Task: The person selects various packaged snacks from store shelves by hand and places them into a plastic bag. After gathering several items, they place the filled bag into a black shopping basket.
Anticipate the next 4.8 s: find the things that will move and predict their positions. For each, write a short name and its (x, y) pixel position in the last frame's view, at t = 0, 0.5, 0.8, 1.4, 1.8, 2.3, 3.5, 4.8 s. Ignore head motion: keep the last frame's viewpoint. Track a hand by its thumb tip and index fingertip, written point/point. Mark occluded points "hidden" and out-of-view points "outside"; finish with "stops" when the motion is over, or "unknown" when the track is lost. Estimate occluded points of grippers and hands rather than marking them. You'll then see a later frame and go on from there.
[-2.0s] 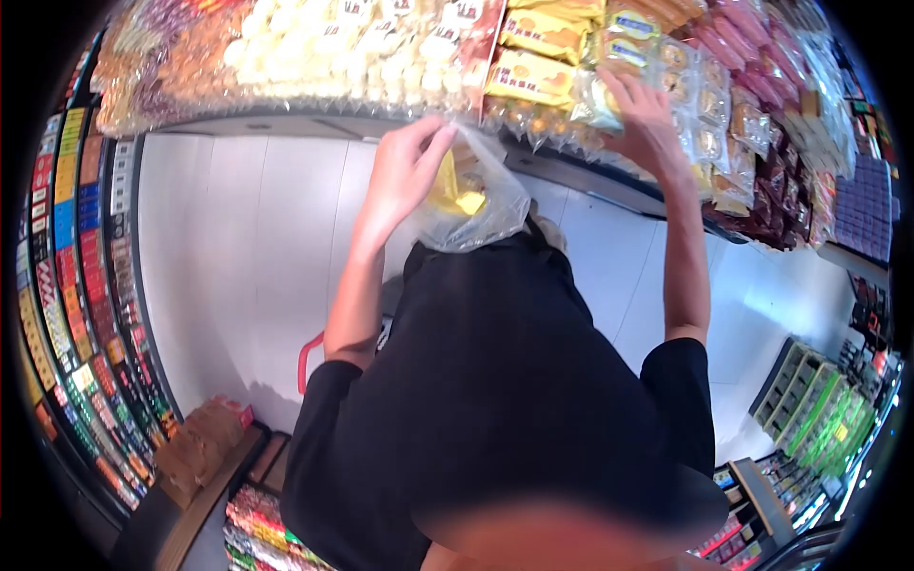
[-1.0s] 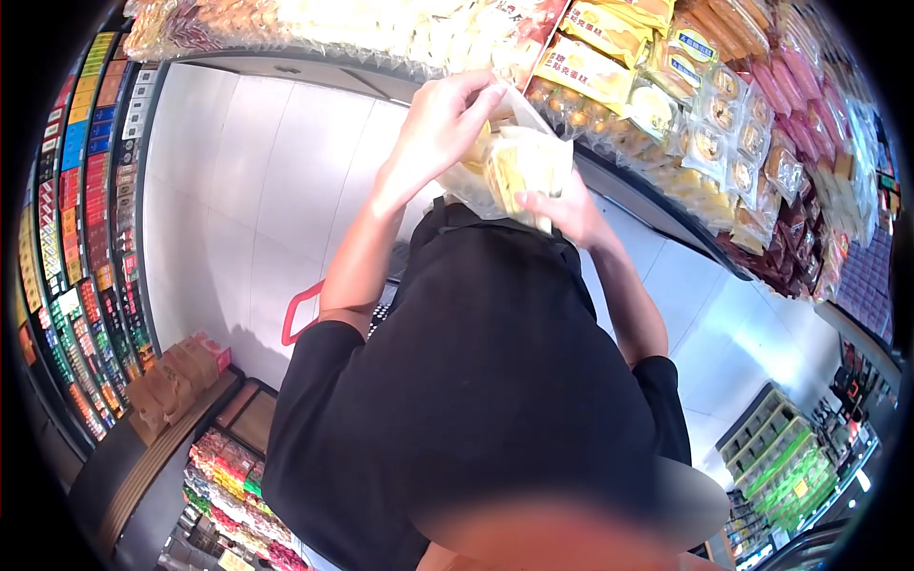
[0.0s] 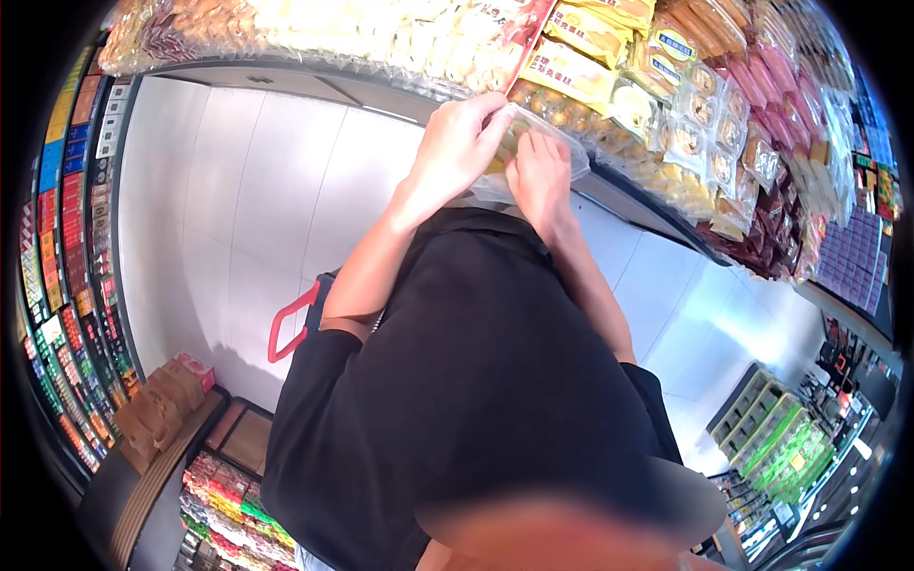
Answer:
clear plastic bag of snacks: (511, 154) (523, 170) (516, 174) (488, 161) (492, 161) (502, 165) (496, 155) (493, 160)
yellow cake packet with blue label: (661, 69) (661, 69) (660, 66) (563, 141) (480, 140) (485, 159) hidden hidden
yellow cake packet with blue label: hidden hidden hidden (657, 74) (657, 74) (657, 74) (503, 156) hidden
left hand: (512, 112)/(497, 121) (497, 112)/(481, 130) (492, 117)/(477, 133) (482, 104)/(470, 117) (486, 99)/(476, 111) (479, 102)/(471, 119) (489, 93)/(483, 107) (468, 97)/(468, 117)
right hand: (516, 154)/(524, 138) (620, 108)/(637, 81) (658, 89)/(674, 52) (586, 160)/(571, 123) (466, 163)/(477, 161) (541, 128)/(546, 110) (531, 147)/(508, 150) (483, 214)/(490, 200)

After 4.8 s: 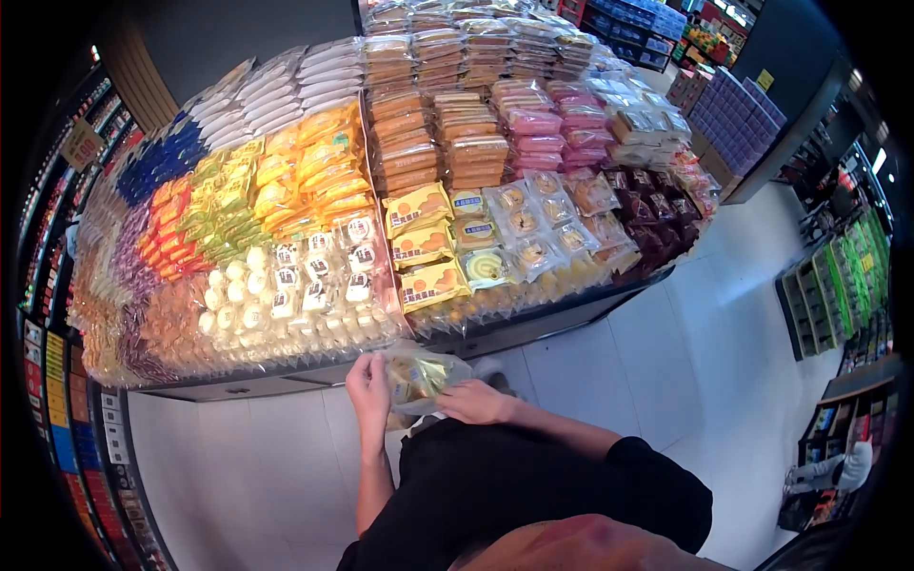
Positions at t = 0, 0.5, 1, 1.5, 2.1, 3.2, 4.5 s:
clear plastic bag of snacks: (421, 380) (428, 407) (507, 378) (557, 358) (551, 363) (527, 353) (523, 341)
clear packets of round pastry: (523, 223) (523, 223) (523, 223) (523, 223) (523, 223) (515, 217) (513, 351)
left hand: (376, 354)/(385, 365) (395, 350)/(393, 357) (510, 405)/(477, 404) (512, 378)/(523, 382) (508, 357)/(520, 378) (483, 343)/(495, 362) (483, 332)/(494, 344)
right hand: (445, 416)/(444, 405) (431, 461)/(433, 449) (508, 450)/(511, 441) (555, 418)/(554, 408) (555, 278)/(548, 251) (532, 237)/(512, 201) (522, 376)/(500, 334)

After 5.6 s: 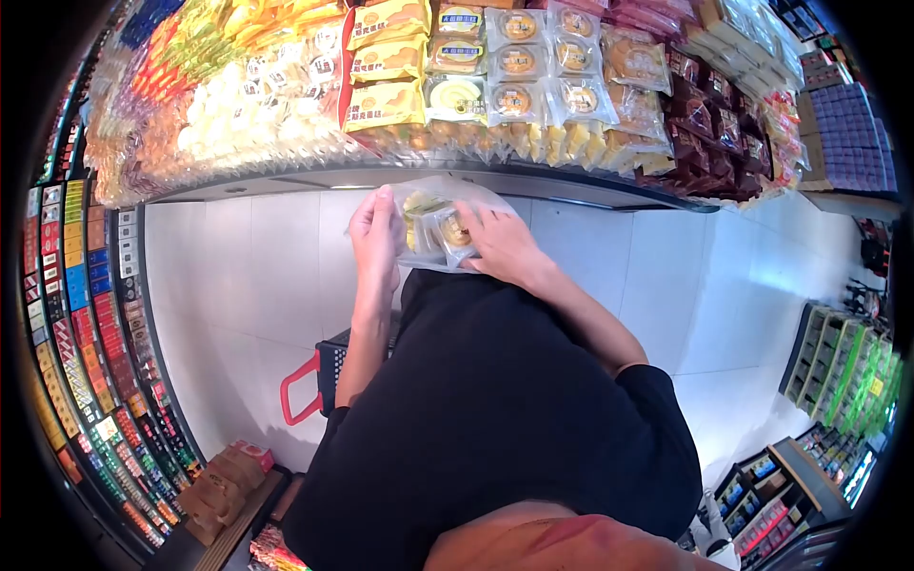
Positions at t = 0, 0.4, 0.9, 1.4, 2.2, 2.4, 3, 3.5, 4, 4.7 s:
clear plastic bag of snacks: (446, 224) (447, 225) (409, 241) (382, 334) (414, 422) (392, 438) (352, 446) (358, 398) (377, 374) (366, 354)
clear packets of round pastry: (457, 231) (457, 231) (413, 245) (380, 347) hidden hidden hidden hidden hidden hidden
crumpled empty plastic bags: hidden hidden hidden (396, 351) (396, 351) (396, 351) (396, 351) (396, 351) (401, 347) (416, 366)
left hand: (384, 188)/(390, 219) (378, 193)/(384, 219) (352, 214)/(362, 235) (342, 344)/(350, 338) (424, 446)/(423, 444) (398, 447)/(400, 448) (363, 446)/(362, 445) (349, 394)/(343, 388) (399, 347)/(390, 332) (421, 372)/(417, 364)
right hand: (459, 262)/(461, 205) (483, 264)/(503, 222) (462, 246)/(449, 216) (427, 305)/(435, 302) (403, 384)/(400, 386) (391, 417)/(392, 420) (380, 450)/(363, 438) (362, 402)/(368, 402) (383, 378)/(388, 382) (367, 351)/(370, 349)

